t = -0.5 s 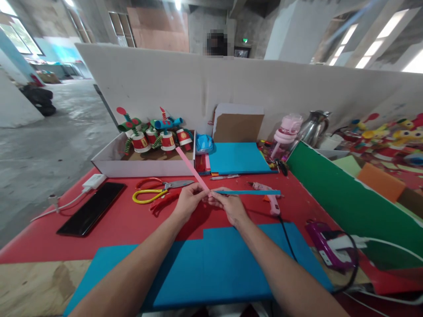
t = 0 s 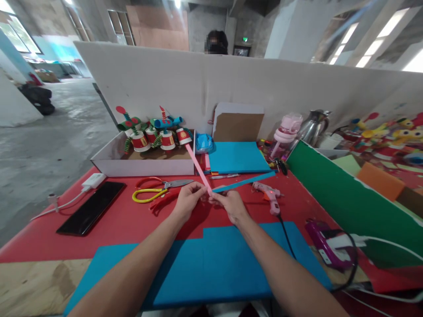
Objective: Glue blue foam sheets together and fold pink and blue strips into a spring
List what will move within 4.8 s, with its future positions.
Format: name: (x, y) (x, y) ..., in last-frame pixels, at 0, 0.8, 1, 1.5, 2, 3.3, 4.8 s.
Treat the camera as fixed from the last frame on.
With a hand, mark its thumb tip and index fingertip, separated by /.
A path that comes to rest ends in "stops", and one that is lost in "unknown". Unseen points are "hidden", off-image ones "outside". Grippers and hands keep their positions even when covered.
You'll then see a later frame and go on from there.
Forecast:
blue paper strip: (245, 182) (246, 189) (248, 194) (242, 186) (234, 179) (239, 177) (247, 188)
right hand: (209, 191)/(211, 195) (210, 191)/(212, 191) (211, 190)/(214, 190) (216, 184)/(217, 190) (245, 170)/(242, 179) (206, 196)/(208, 199) (211, 189)/(212, 191)

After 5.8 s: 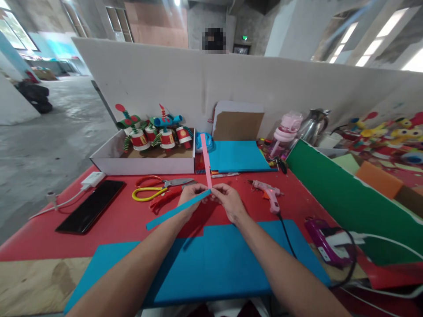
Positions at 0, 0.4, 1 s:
pink paper strip: (207, 162) (209, 162) (225, 165)
blue paper strip: (180, 209) (184, 213) (181, 179)

